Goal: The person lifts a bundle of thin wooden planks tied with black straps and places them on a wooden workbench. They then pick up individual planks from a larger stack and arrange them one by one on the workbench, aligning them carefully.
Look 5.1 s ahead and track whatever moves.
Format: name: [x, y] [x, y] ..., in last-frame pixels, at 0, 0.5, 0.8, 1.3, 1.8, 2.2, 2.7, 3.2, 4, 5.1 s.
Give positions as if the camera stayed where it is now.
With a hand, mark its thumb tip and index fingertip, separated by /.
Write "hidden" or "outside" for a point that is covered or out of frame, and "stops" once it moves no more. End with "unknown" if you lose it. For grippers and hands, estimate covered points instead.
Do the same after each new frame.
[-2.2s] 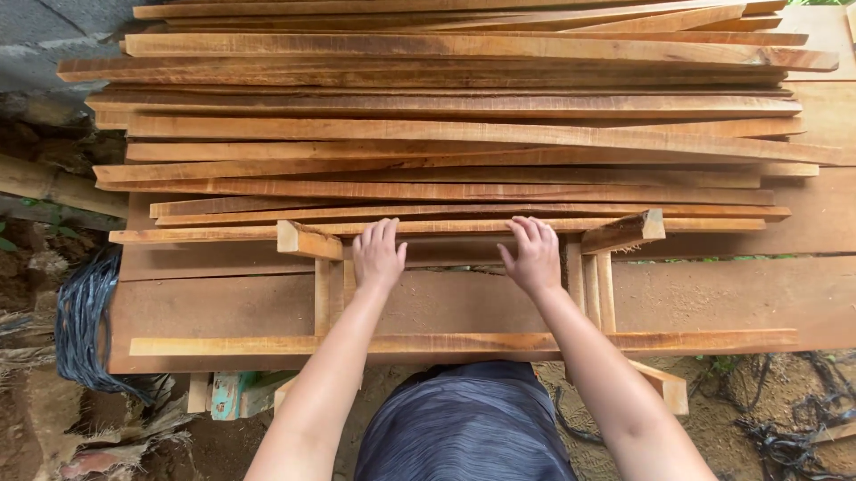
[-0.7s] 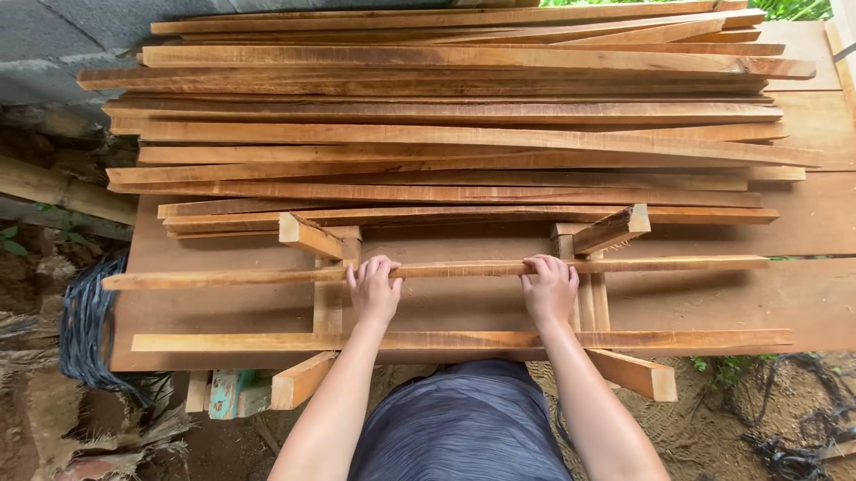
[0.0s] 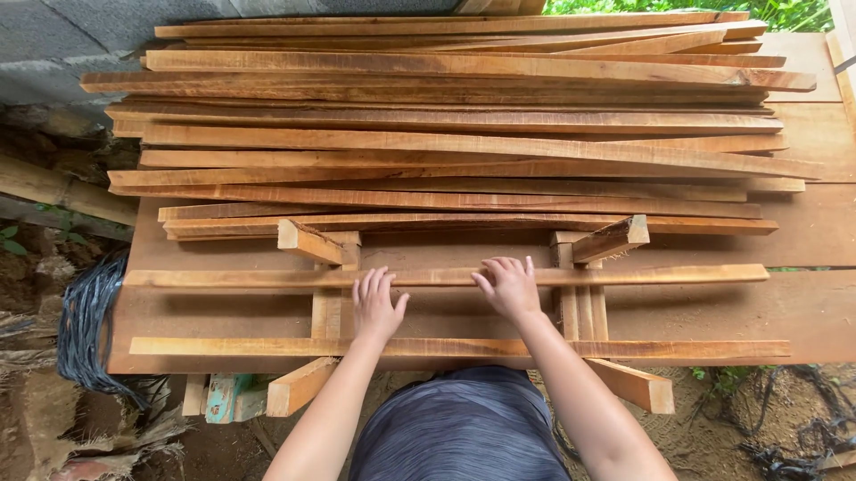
thin brown wooden plank: [448, 278] [440, 286] [442, 316] [444, 324] [444, 324] [446, 331] [443, 328] [441, 328] [438, 328] [449, 332]
left hand: [407, 295]/[390, 272] [413, 355]/[418, 340] [415, 351]/[419, 337] [416, 352]/[418, 334] [417, 356]/[418, 336] [419, 357]/[419, 340] [418, 355]/[419, 343] [418, 355]/[420, 343] [418, 353]/[420, 343] [426, 301]/[415, 293]
right hand: [475, 275]/[487, 261] [454, 287]/[461, 273] [461, 315]/[468, 302] [459, 326]/[464, 311] [456, 327]/[464, 311] [452, 330]/[464, 319] [449, 331]/[460, 312] [450, 331]/[462, 315] [447, 331]/[460, 316] [465, 267]/[473, 259]

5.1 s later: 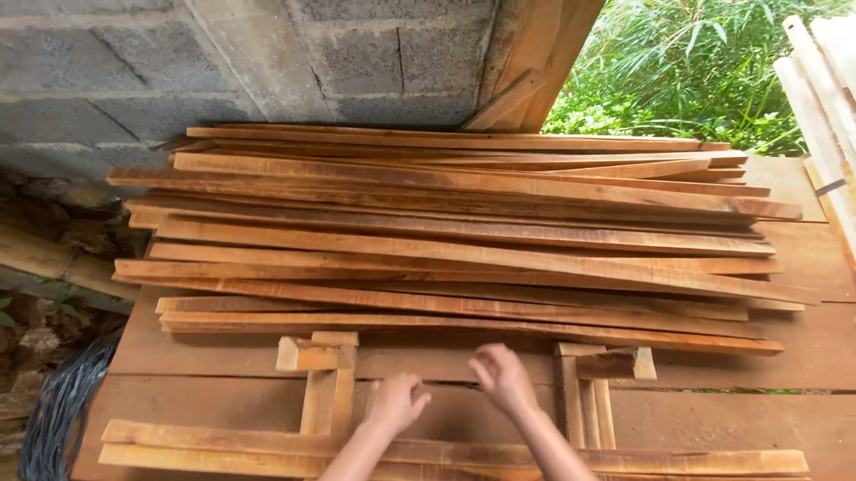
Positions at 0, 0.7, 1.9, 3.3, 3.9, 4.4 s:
long thin wooden plank with knot: [475, 254] [467, 256] [454, 372] [461, 401] stops
left hand: [427, 400]/[415, 388] [396, 268]/[397, 244] [386, 381]/[385, 358] outside/[438, 440] stops
right hand: [468, 365]/[476, 355] [517, 279]/[521, 253] [488, 382]/[490, 360] [459, 403]/[461, 385] stops

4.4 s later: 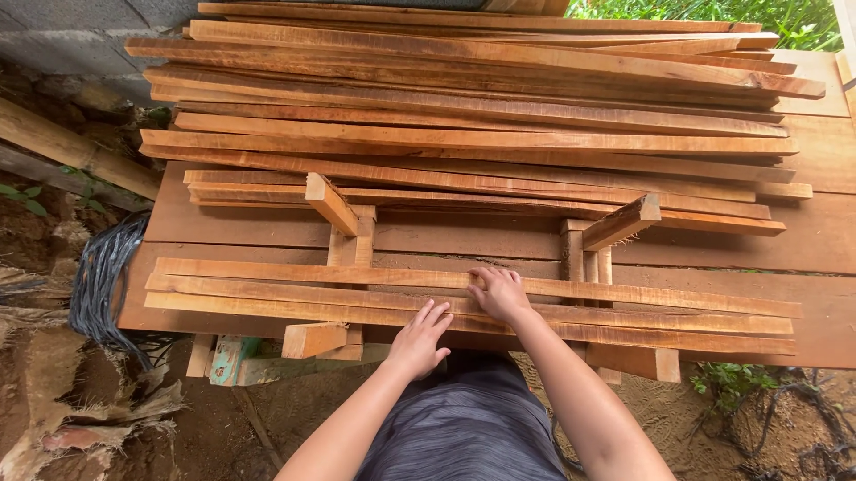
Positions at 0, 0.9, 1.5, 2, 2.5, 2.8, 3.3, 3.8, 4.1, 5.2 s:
long thin wooden plank with knot: [471, 281] [471, 289] [471, 288] [477, 297] stops
thin curved orange wooden plank: [479, 138] [479, 138] [479, 138] [479, 138] [479, 138] [485, 151] [478, 153] [449, 288] [458, 263] [459, 277]
left hand: [447, 353]/[450, 314] [450, 358]/[450, 313] [449, 356]/[449, 312] [447, 304]/[432, 282] [439, 192]/[432, 169] [425, 170]/[420, 143] [416, 172]/[411, 141] [397, 305]/[389, 280] [409, 277]/[403, 257] [429, 359]/[430, 302]
right hand: [470, 287]/[473, 270] [462, 296]/[470, 286] [454, 291]/[465, 279] [453, 300]/[469, 288] [488, 213]/[494, 202] [519, 170]/[529, 145] [542, 186]/[553, 155] [499, 298]/[503, 274] [500, 279]/[504, 256] [464, 293]/[473, 266]

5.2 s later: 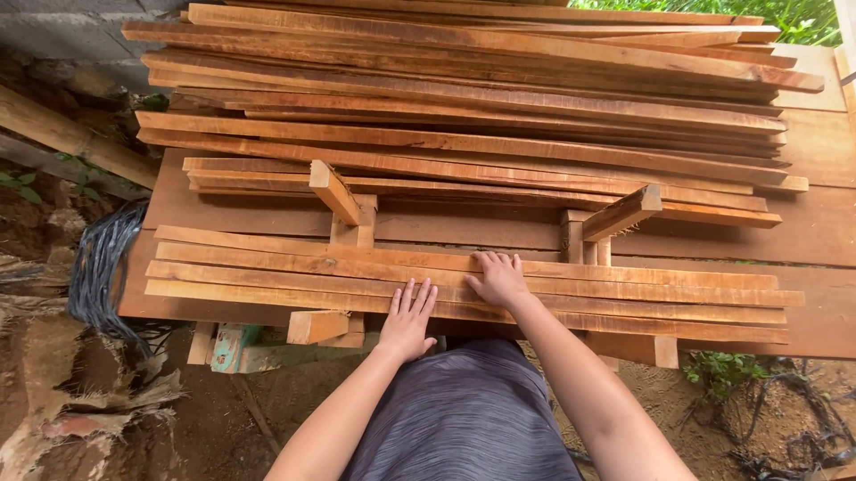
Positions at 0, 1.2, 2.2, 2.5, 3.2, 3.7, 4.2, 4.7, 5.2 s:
long thin wooden plank with knot: [465, 279] [465, 279] [465, 279] [465, 279] [465, 279] [465, 279] [465, 279] [465, 279] [472, 262]
thin curved orange wooden plank: [461, 262] [469, 265] [468, 267] [468, 267] [471, 251] [473, 242] [473, 246] [471, 233] [471, 233]
left hand: [433, 343]/[433, 287] [426, 327]/[442, 257] [429, 326]/[431, 284] [429, 325]/[430, 284] [429, 322]/[429, 282] [430, 322]/[430, 281] [430, 321]/[429, 282] [436, 313]/[428, 277] [417, 279]/[408, 257]
right hand: [466, 278]/[475, 252] [475, 329]/[465, 260] [460, 279]/[483, 263] [459, 286]/[483, 266] [460, 253]/[475, 250] [462, 249]/[476, 238] [459, 258]/[469, 242] [460, 265]/[469, 252] [465, 278]/[479, 261]

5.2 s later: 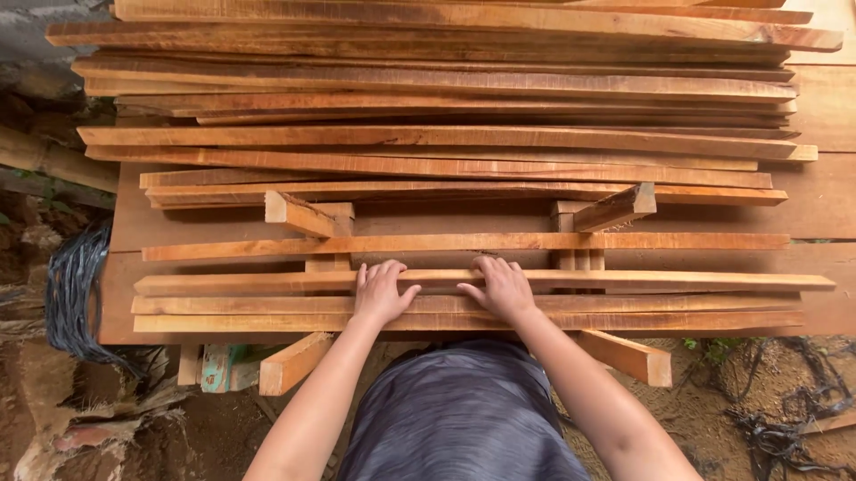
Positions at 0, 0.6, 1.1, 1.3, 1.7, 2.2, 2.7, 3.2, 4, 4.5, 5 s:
thin brown wooden plank: [459, 305] [457, 306] [462, 305] [460, 298] [466, 301] [466, 282] [466, 276] [466, 276] [462, 296] [460, 296] [462, 306]
left hand: [412, 289]/[402, 265] [417, 309]/[406, 293] [424, 306]/[410, 289] [422, 307]/[409, 292] [424, 311]/[414, 286] [419, 292]/[406, 287] [421, 330]/[415, 310] [428, 329]/[423, 310] [428, 330]/[401, 282] [423, 332]/[407, 292] [422, 331]/[408, 292]
right hand: [463, 288]/[478, 267] [477, 304]/[488, 294] [473, 295]/[492, 285] [472, 309]/[495, 296] [476, 309]/[488, 295] [474, 292]/[487, 273] [471, 327]/[488, 311] [467, 330]/[479, 308] [462, 305]/[474, 284] [459, 305]/[476, 286] [457, 316]/[474, 292]

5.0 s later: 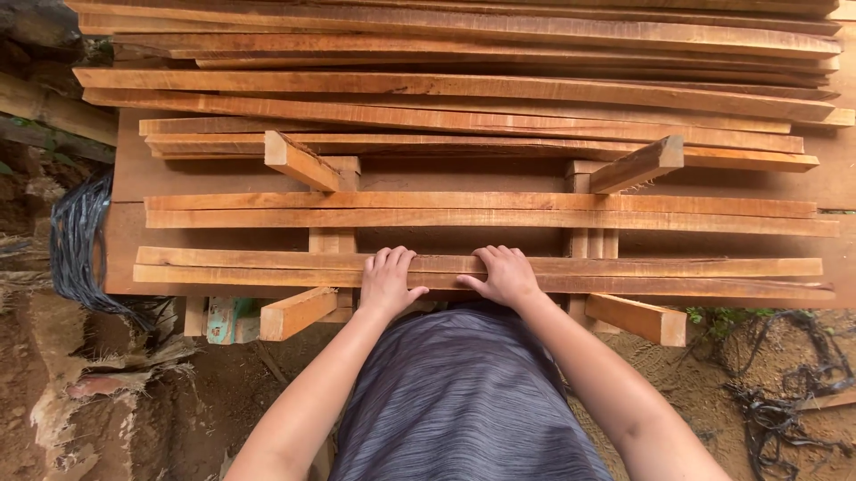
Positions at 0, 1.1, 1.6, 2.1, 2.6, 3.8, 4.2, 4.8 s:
long thin wooden plank with knot: [477, 218] [472, 220] [471, 242] [464, 246] [463, 245] [468, 252] stops
thin curved orange wooden plank: [471, 200] [471, 200] [471, 200] [471, 200] [471, 200] [466, 201] [463, 220] [463, 230]
left hand: [424, 290]/[410, 250] [423, 245]/[398, 207] [426, 284]/[418, 256] [431, 293]/[434, 270] [431, 292]/[435, 268] [436, 299]/[423, 250] [434, 304]/[424, 250] [431, 309]/[425, 250]
right hand: [460, 274]/[478, 251] [472, 230]/[488, 209] [469, 243]/[486, 231] [462, 254]/[478, 238] [450, 249]/[470, 236] [448, 210]/[466, 198] [441, 228]/[457, 217] [430, 256]/[465, 239]

